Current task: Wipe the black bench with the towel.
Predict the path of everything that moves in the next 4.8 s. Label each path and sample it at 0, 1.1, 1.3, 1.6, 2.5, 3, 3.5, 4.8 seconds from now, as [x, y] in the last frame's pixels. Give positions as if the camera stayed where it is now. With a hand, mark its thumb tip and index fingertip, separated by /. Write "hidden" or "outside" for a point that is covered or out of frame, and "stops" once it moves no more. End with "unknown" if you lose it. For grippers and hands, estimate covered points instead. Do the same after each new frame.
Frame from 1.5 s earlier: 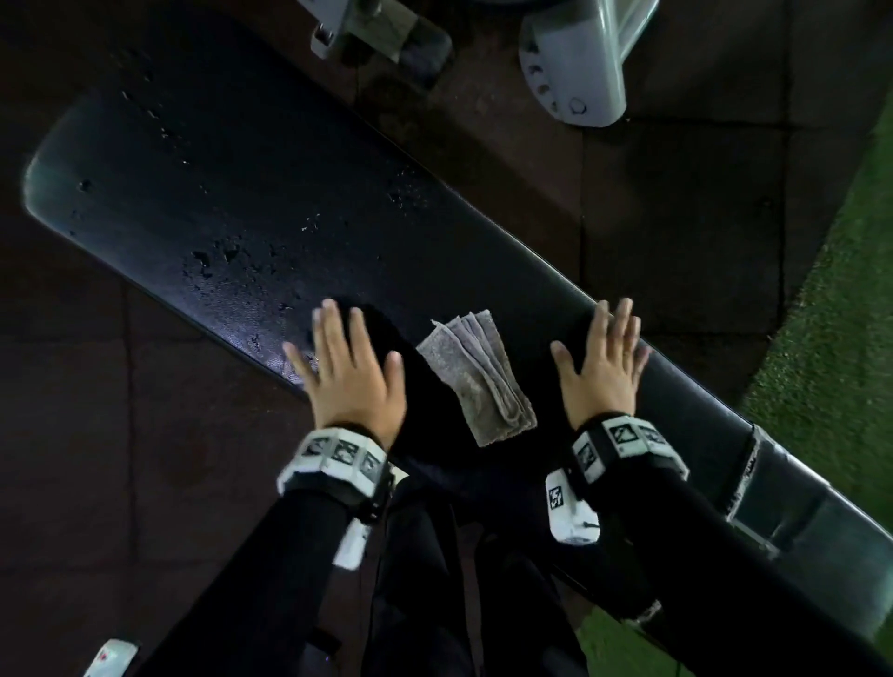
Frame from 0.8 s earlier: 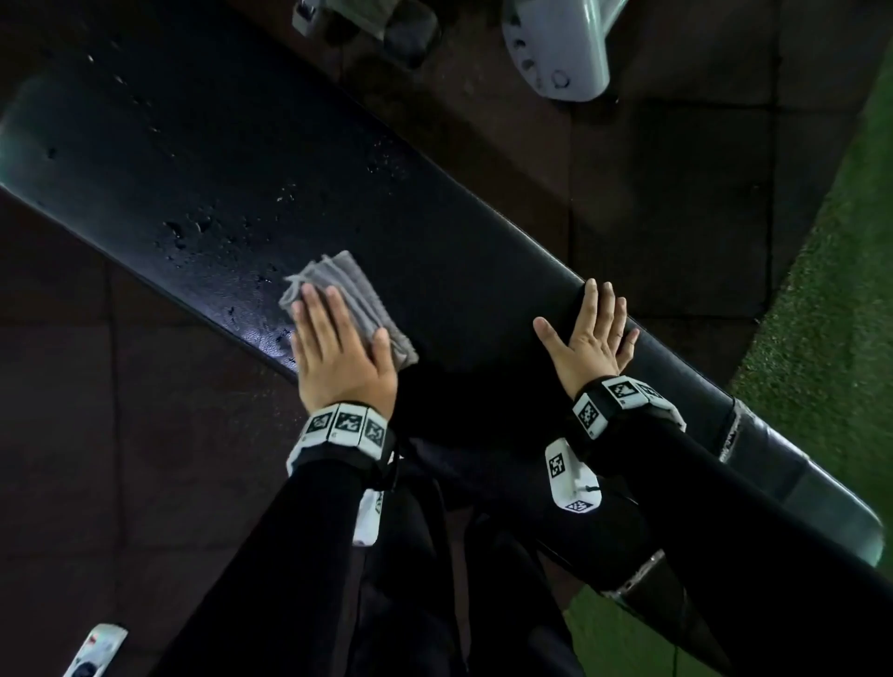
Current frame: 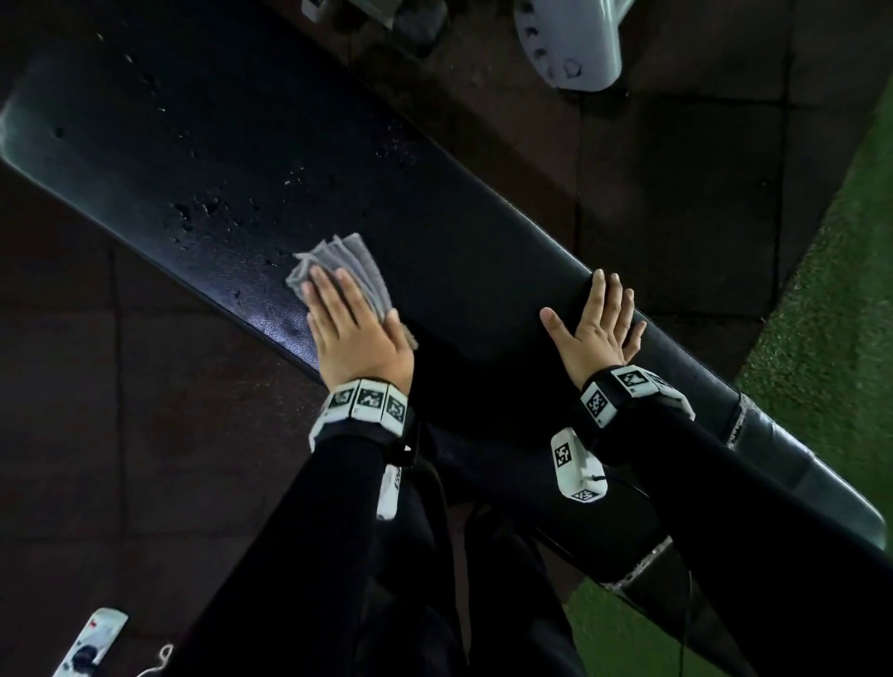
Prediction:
folded gray towel: [347, 289] [348, 384] [350, 385] [248, 321] [144, 236] [286, 238] [185, 230] [267, 219]
left hand: [391, 313]/[336, 274] [376, 381]/[318, 392] [374, 380]/[319, 393] [265, 310]/[210, 327] [188, 237]/[123, 238] [315, 268]/[293, 219] [219, 251]/[173, 218] [309, 248]/[260, 200]
right hand: [541, 309]/[597, 271] [503, 295]/[551, 241] [467, 293]/[521, 239] [460, 295]/[515, 240] [453, 292]/[510, 233] [452, 290]/[510, 233] [453, 292]/[510, 235] [460, 296]/[515, 236]

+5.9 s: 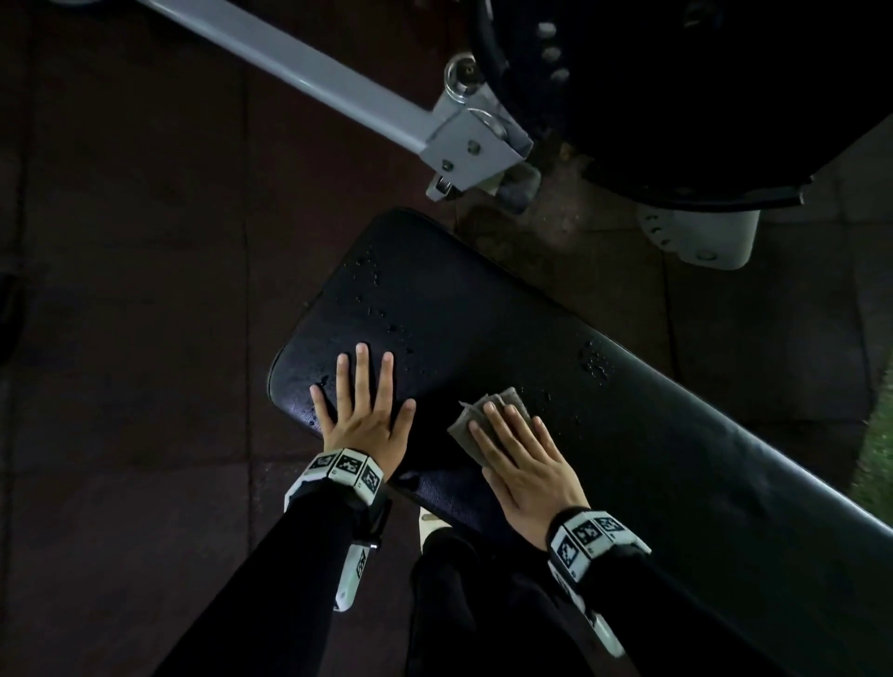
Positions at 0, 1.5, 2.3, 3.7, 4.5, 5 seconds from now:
folded gray towel: [493, 429] [545, 392] [576, 317] [465, 246] [447, 241] [421, 327]
left hand: [409, 399]/[384, 351] [409, 397]/[382, 348] [361, 362]/[300, 323] stops
right hand: [487, 469]/[480, 421] [531, 430]/[537, 380] [584, 335]/[584, 302] [467, 285]/[460, 240] [453, 280]/[439, 239] [421, 378]/[407, 334]

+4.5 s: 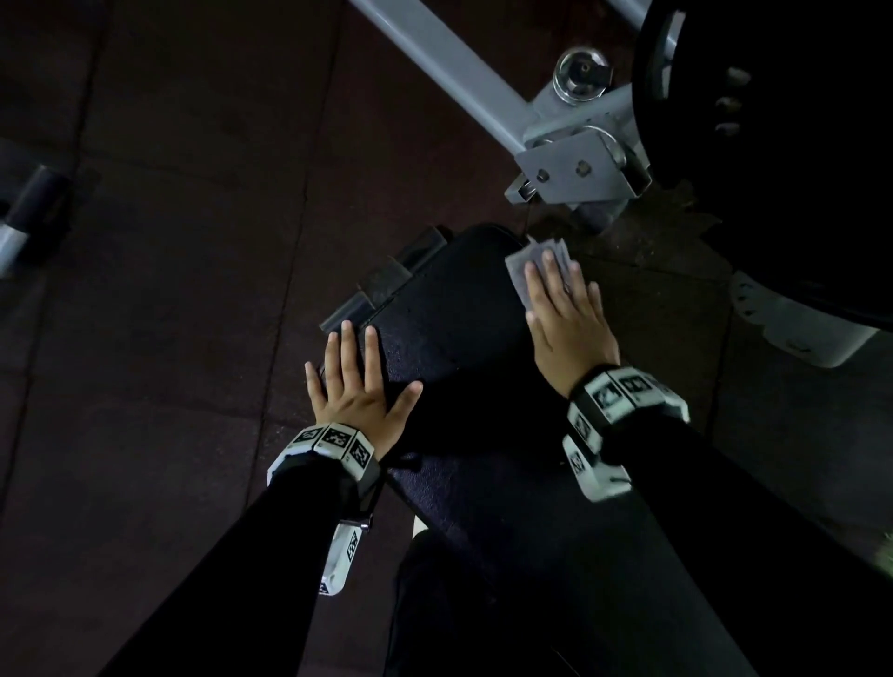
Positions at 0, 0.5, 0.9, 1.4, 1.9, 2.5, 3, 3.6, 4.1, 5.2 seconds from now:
folded gray towel: [541, 275] [492, 363] [515, 390] [451, 342] [488, 413] [378, 401] [404, 473] [360, 434] [391, 467] [401, 292]
left hand: [418, 379]/[366, 326] [416, 380]/[363, 325] [486, 389]/[430, 340] [464, 355]/[422, 308] [532, 436]/[478, 394] [411, 430]/[356, 389] [441, 473]/[367, 471] [373, 432]/[320, 436] [405, 465]/[349, 467] [404, 297]/[374, 278]
right hand: [535, 317]/[531, 269] [479, 416]/[474, 365] [595, 387]/[639, 348] [596, 385]/[633, 349] stops

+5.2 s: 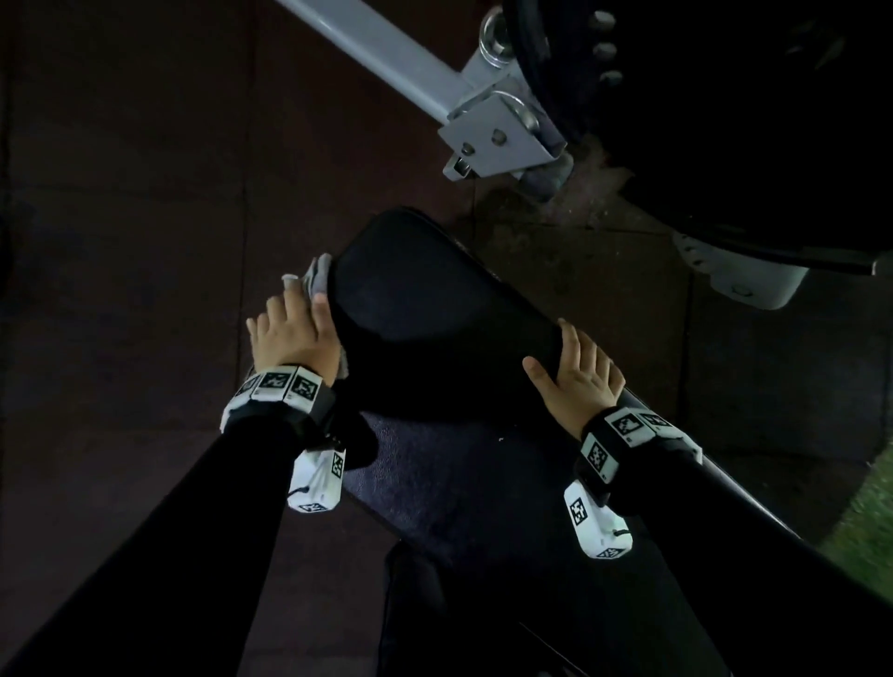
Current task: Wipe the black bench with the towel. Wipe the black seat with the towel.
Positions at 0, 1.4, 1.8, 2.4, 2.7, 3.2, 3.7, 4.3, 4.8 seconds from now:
folded gray towel: [315, 290] [533, 303] [604, 374] [623, 433] [707, 481] outside hidden hidden hidden
left hand: [318, 295]/[290, 279] [542, 327]/[538, 296] [596, 379]/[605, 333] [516, 404]/[515, 354] [570, 399]/[560, 365] outside unknown
right hand: [527, 356]/[563, 317] [647, 433]/[653, 399] [644, 401]/[647, 382] [622, 416]/[626, 371] [710, 457]/[703, 408] outside unknown

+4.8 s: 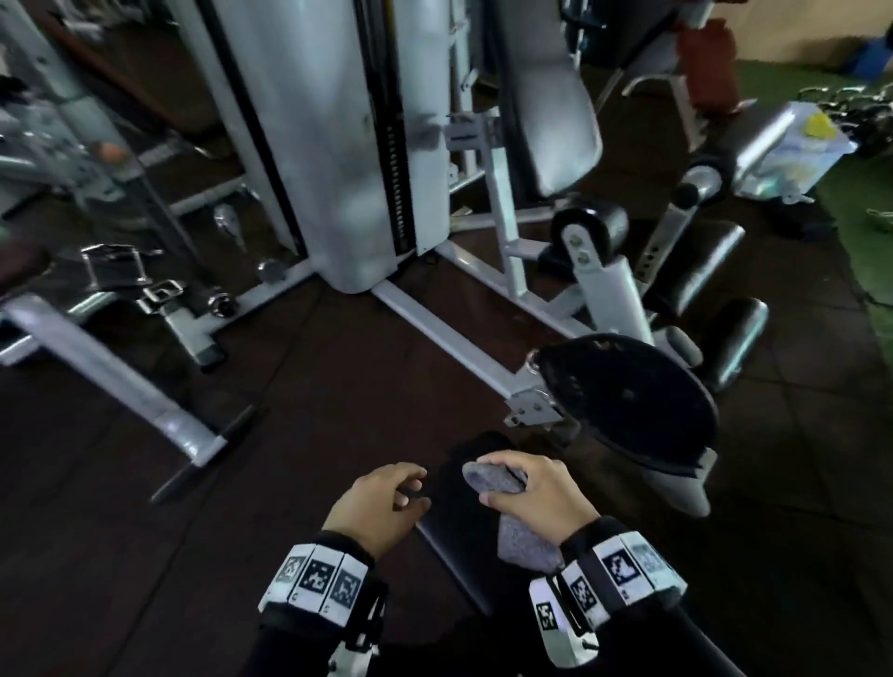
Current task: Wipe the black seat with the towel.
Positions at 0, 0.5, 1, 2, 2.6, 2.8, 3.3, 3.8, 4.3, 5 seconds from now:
folded gray towel: [516, 514] [308, 441] [333, 320] [423, 196] [446, 178] [476, 179] [548, 181] [580, 185] [608, 191] [642, 249]
left hand: [431, 502]/[431, 473] [216, 445]/[222, 421] [265, 320]/[271, 308] [407, 171]/[418, 169] [436, 159]/[449, 159] [463, 161]/[474, 161] [534, 164]/[543, 164] [568, 167]/[578, 168] [599, 173]/[606, 178] [600, 240]/[616, 237]
right hand: [482, 498]/[475, 464] [277, 434]/[277, 408] [311, 316]/[314, 300] [417, 188]/[430, 181] [442, 173]/[455, 167] [471, 173]/[485, 169] [545, 175]/[558, 171] [578, 181]/[590, 178] [606, 187]/[619, 187] [624, 251]/[644, 243]

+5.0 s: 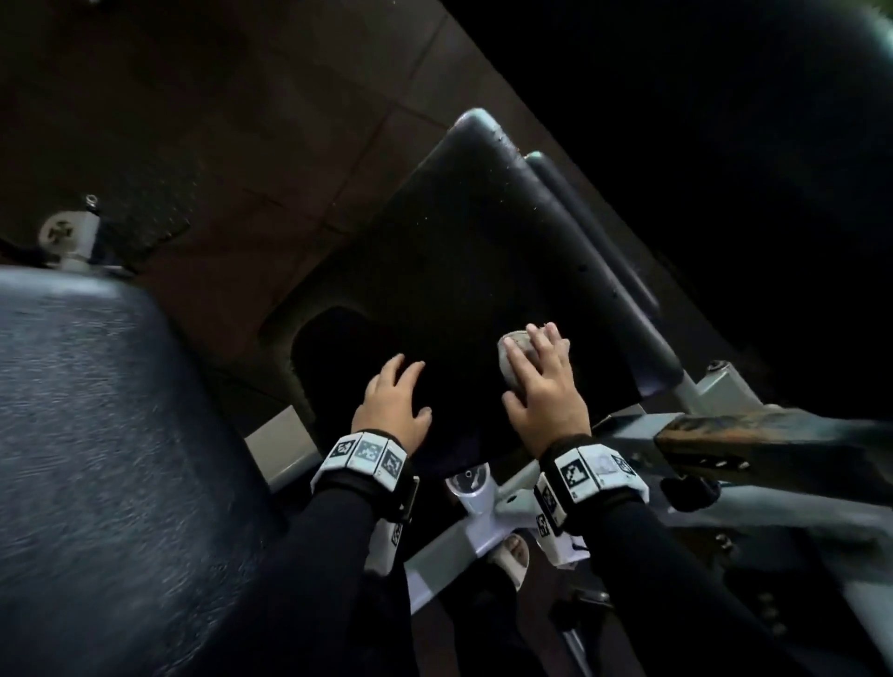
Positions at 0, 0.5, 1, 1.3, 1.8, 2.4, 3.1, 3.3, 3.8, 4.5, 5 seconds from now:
folded gray towel: [527, 359] [529, 353] [483, 424] [534, 350] [495, 420] [456, 399] [482, 273] [413, 308] [509, 295] [496, 335] [419, 326]
left hand: [428, 407]/[419, 359] [421, 440]/[406, 366] [421, 439]/[407, 364] [421, 438]/[406, 363] [420, 438]/[404, 363] [421, 438]/[405, 363] [396, 413]/[341, 337] stops
right hand: [513, 394]/[511, 342] [503, 381]/[512, 337] [486, 462]/[462, 417] [514, 379]/[516, 336] [503, 465]/[475, 410] [454, 443]/[435, 394] [461, 303]/[461, 261] [409, 352]/[391, 303] [495, 332]/[493, 285] [477, 375]/[479, 326] [416, 366]/[399, 320]

